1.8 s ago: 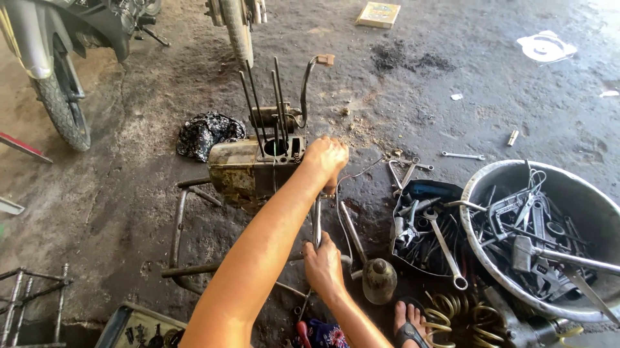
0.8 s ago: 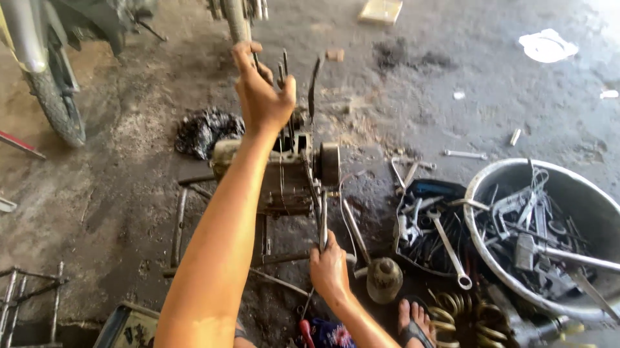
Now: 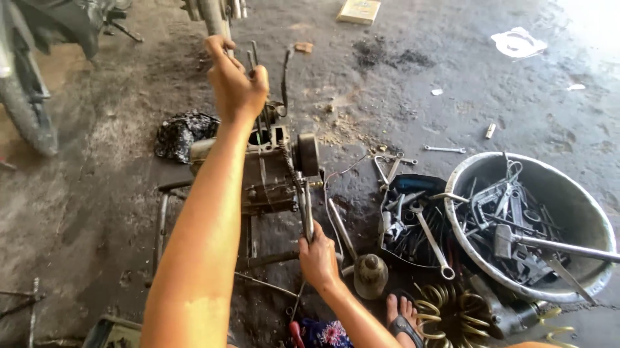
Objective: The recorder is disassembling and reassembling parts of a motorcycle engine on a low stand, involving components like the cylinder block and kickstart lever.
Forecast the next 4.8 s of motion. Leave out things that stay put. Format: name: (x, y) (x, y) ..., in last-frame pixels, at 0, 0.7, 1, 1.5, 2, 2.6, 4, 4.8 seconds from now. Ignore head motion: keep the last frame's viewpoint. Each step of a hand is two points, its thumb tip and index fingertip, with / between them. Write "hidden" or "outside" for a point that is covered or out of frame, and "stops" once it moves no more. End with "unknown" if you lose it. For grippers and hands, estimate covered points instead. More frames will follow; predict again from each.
motorcycle engine block with long studs: (260, 164) (261, 157) (260, 164) (261, 164) (261, 177) (259, 173) (260, 169) (260, 160)
long steel locking pliers: (306, 213) (306, 206) (305, 212) (293, 231) (258, 270) (244, 256) stops
left hand: (250, 61)/(230, 40) (245, 54)/(226, 38) (247, 61)/(228, 39) (234, 86)/(220, 63) (236, 103)/(228, 76) (250, 80)/(241, 48) (258, 76)/(248, 42) (258, 72)/(245, 48)
right hand: (305, 238)/(310, 218) (301, 233)/(307, 217) (298, 231)/(305, 223) (281, 254)/(289, 237) (232, 285)/(259, 262) (276, 259)/(270, 259) (291, 211)/(282, 194) (320, 208)/(326, 202)

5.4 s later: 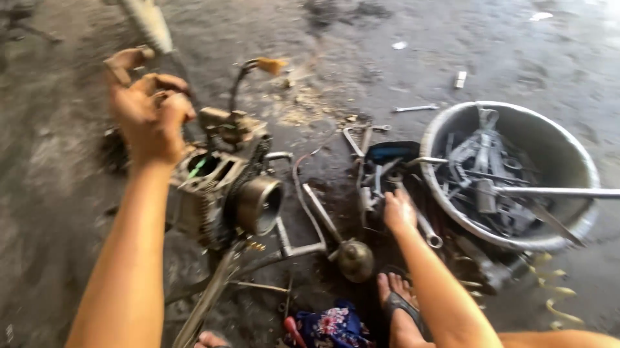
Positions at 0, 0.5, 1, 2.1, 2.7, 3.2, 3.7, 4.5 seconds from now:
motorcycle engine block with long studs: (208, 191) (228, 189) stops
small metal pliers: hidden (386, 143) (297, 255) (307, 201) (307, 202) (309, 207) (312, 207) (381, 175)
left hand: (174, 94)/(148, 60) (185, 93)/(152, 55) (188, 94)/(153, 55) (195, 99)/(162, 61) stops
right hand: (389, 206)/(387, 200) (384, 144)/(384, 156) (306, 256)/(303, 250) (317, 214)/(314, 210) (306, 217)/(313, 216) (313, 224)/(298, 219) (318, 207)/(316, 211) (276, 239)/(269, 225)

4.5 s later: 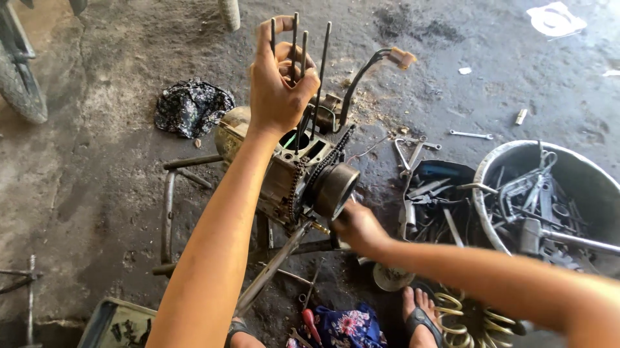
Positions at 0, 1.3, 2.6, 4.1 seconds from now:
motorcycle engine block with long studs: (293, 166) (287, 162) (282, 160) (278, 160)
long steel locking pliers: (269, 269) (269, 269) (280, 251) (245, 256)
left hand: (309, 68)/(291, 25) (309, 64)/(290, 24) (293, 257)/(276, 279) (297, 63)/(281, 50)
right hand: (329, 224)/(325, 210) (332, 207)/(315, 189) (326, 207)/(320, 194) (401, 277)/(414, 273)

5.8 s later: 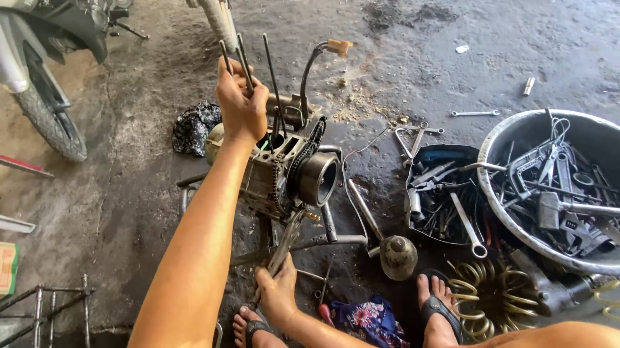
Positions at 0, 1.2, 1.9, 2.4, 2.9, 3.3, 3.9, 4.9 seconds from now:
right hand: (257, 270)/(267, 252) (260, 267)/(270, 253) (253, 248)/(256, 266) (260, 256)/(264, 265) (264, 275)/(272, 262) (257, 276)/(266, 264) (261, 265)/(266, 259) (326, 207)/(329, 197)

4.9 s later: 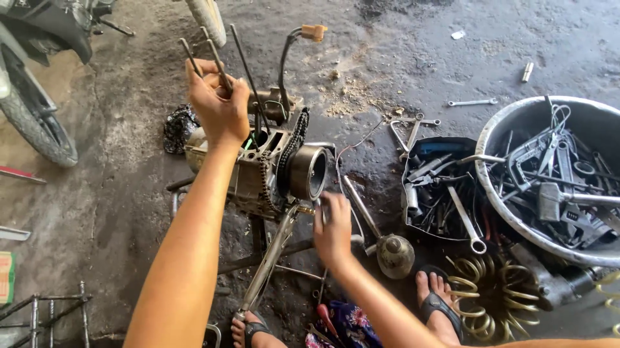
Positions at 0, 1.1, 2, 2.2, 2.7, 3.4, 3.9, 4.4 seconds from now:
long steel locking pliers: (267, 261) (267, 261) (278, 259) (281, 259) (279, 255) (276, 251) (267, 267) (258, 282)
left hand: (235, 79)/(216, 71) (236, 78)/(216, 67) (234, 79)/(220, 72) (237, 82)/(224, 76) (236, 80)/(221, 72) (240, 86)/(225, 83) (237, 94)/(223, 84) (235, 97)/(227, 104)
right hand: (318, 209)/(320, 199) (312, 195)/(297, 185) unknown

